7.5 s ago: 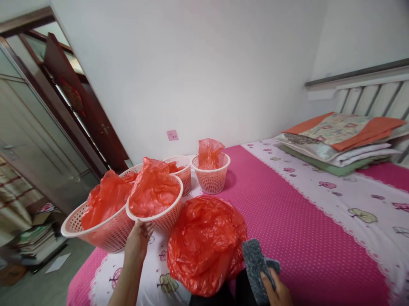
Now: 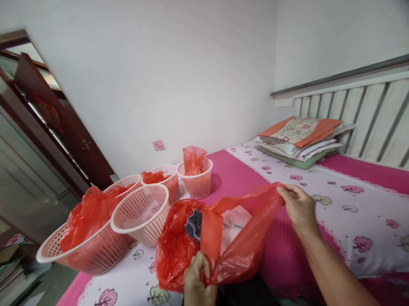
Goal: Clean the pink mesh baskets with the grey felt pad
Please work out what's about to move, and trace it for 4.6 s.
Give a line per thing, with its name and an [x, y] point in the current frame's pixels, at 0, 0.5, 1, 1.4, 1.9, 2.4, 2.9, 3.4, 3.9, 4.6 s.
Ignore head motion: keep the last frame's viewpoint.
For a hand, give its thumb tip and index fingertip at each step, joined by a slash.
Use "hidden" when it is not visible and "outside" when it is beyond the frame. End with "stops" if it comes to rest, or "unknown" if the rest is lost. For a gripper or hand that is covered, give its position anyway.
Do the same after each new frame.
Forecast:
filled red plastic bag: [236, 236] [243, 243] [241, 242] [237, 245] [239, 249] [237, 250] [238, 245] [237, 248] [253, 237] [225, 172]

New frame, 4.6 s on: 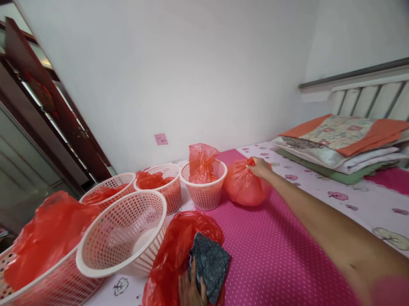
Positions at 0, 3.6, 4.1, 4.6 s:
grey felt pad: [210, 264] [208, 301] outside outside
filled red plastic bag: [247, 183] [251, 193] stops
right hand: [245, 165]/[248, 165] [226, 273]/[227, 271] unknown

